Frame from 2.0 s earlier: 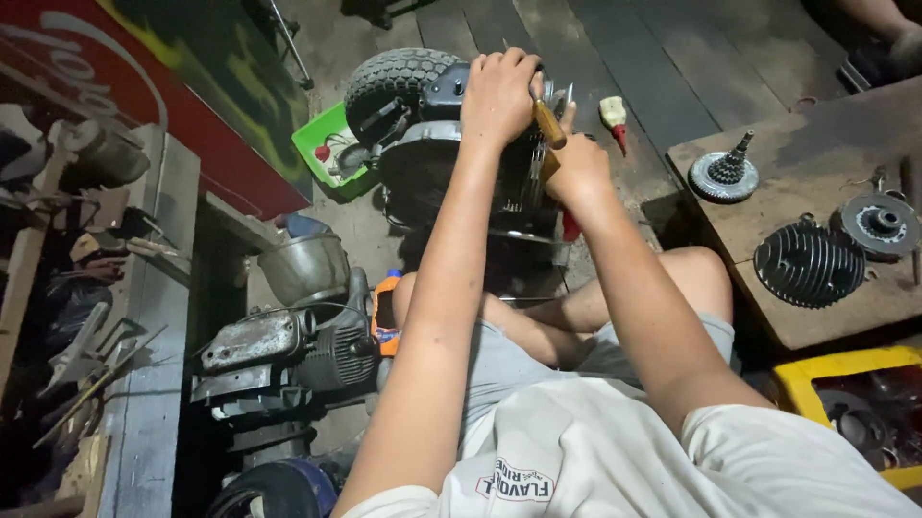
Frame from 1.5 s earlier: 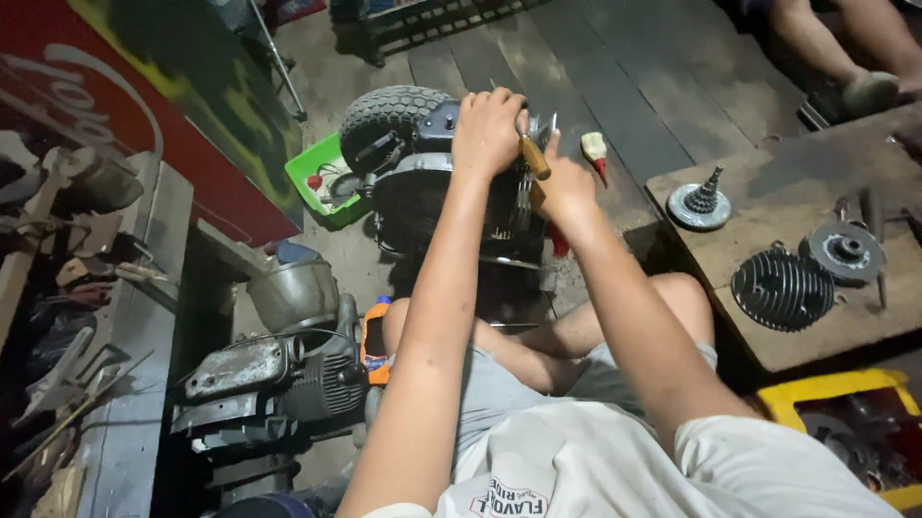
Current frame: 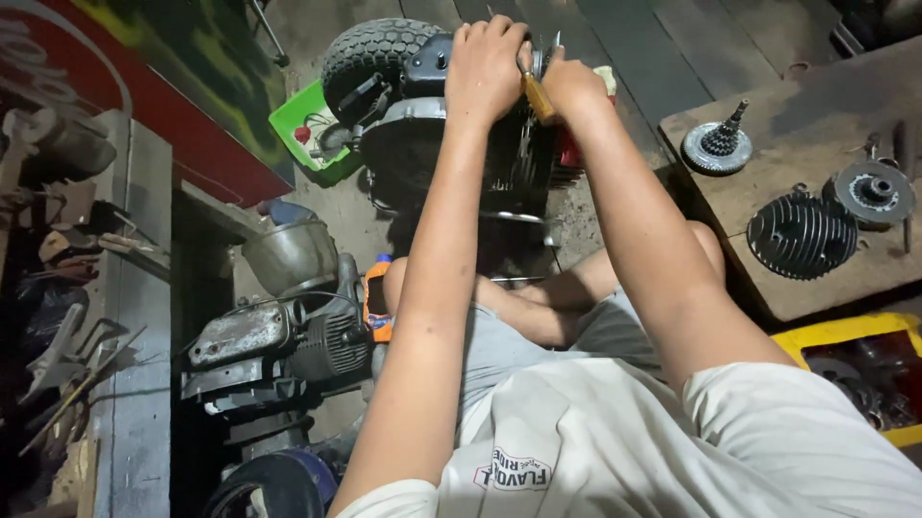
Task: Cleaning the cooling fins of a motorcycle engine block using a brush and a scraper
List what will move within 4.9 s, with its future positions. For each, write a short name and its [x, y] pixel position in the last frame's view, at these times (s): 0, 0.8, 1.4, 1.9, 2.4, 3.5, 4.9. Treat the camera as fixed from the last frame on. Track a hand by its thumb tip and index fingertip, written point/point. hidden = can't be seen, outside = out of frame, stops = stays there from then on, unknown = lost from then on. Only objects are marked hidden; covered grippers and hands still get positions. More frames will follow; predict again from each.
wire brush with red handle: [562, 101] [562, 91] [554, 106] [562, 106] [552, 108] [555, 88] [554, 122]
right hand: [555, 68]/[565, 59] [552, 84]/[570, 46] [550, 107]/[567, 55] [553, 92]/[559, 87] [545, 113]/[562, 61] [550, 94]/[565, 49] [553, 147]/[577, 90]

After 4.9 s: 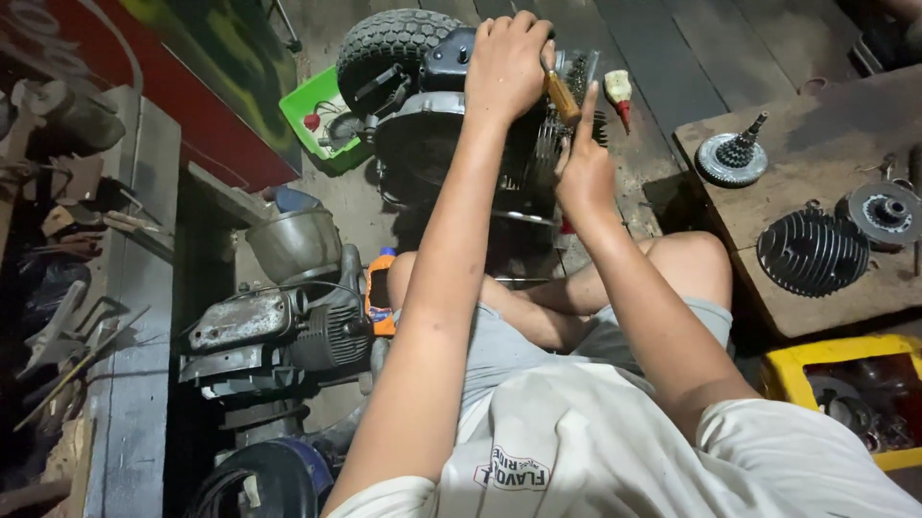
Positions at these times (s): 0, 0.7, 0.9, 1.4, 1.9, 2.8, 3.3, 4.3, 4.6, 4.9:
wire brush with red handle: [576, 122] [567, 160] [562, 164] [563, 172] [560, 187] [557, 188] [556, 180] [560, 168] [554, 181] [553, 181]
right hand: [573, 147]/[603, 91] [565, 181]/[592, 132] [560, 190]/[586, 146] [561, 209]/[585, 164] [554, 222]/[580, 184] [553, 224]/[577, 182] [552, 219]/[575, 180] [559, 206]/[582, 161] [552, 221]/[576, 179] [550, 223]/[574, 182]

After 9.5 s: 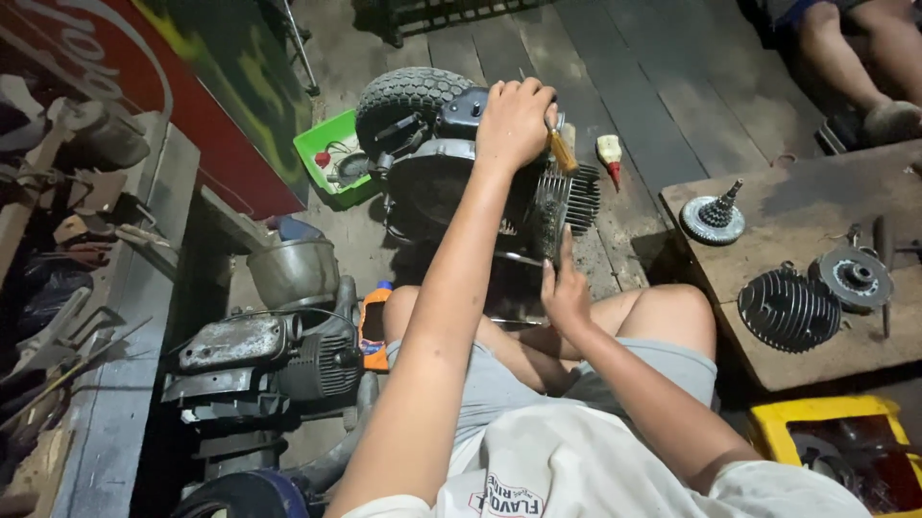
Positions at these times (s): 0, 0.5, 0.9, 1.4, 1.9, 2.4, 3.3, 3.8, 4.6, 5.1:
wire brush with red handle: [553, 229] [554, 223] [552, 223] [557, 213] [563, 208] [561, 212] [560, 214] stops
right hand: [550, 265]/[572, 228] [550, 258]/[572, 221] [549, 259]/[570, 222] [554, 248]/[577, 210] [559, 239]/[584, 200] [558, 246]/[580, 207] [556, 248]/[580, 208] [554, 254]/[576, 216] stops

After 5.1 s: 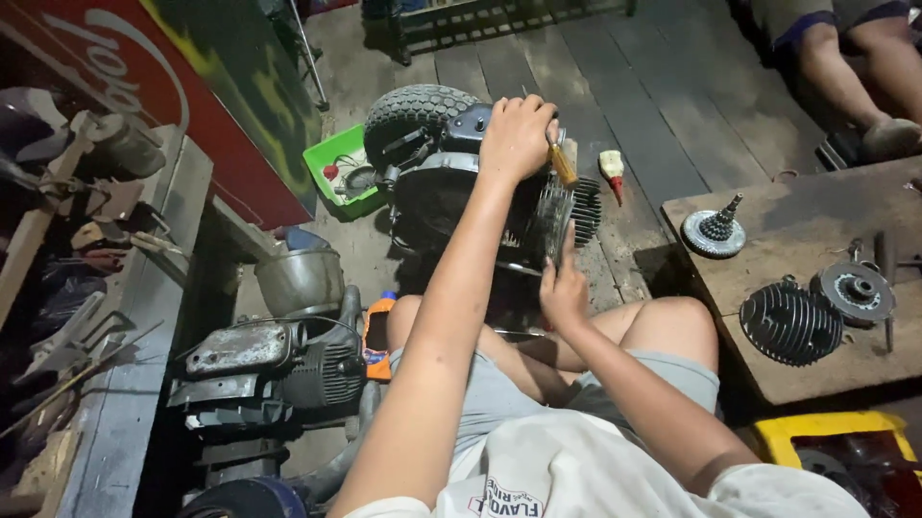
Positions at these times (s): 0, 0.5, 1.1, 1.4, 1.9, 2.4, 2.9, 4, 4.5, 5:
right hand: [553, 265]/[576, 226] [554, 264]/[576, 224] [558, 252]/[581, 210] [557, 252]/[579, 212] [558, 250]/[581, 209] [555, 261]/[578, 222] [553, 267]/[574, 227] [561, 245]/[584, 202] [557, 246]/[578, 206] [557, 247]/[574, 206]

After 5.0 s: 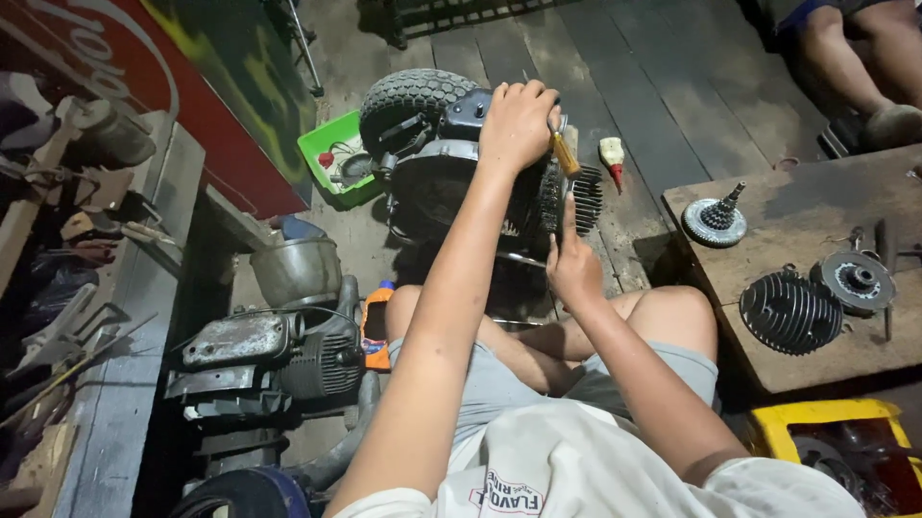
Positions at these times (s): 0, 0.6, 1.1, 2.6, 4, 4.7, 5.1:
right hand: [557, 239]/[575, 198] [556, 237]/[574, 198] [558, 238]/[575, 198] [557, 237]/[576, 199] [559, 244]/[576, 205] [565, 224]/[589, 181] [562, 228]/[584, 185]

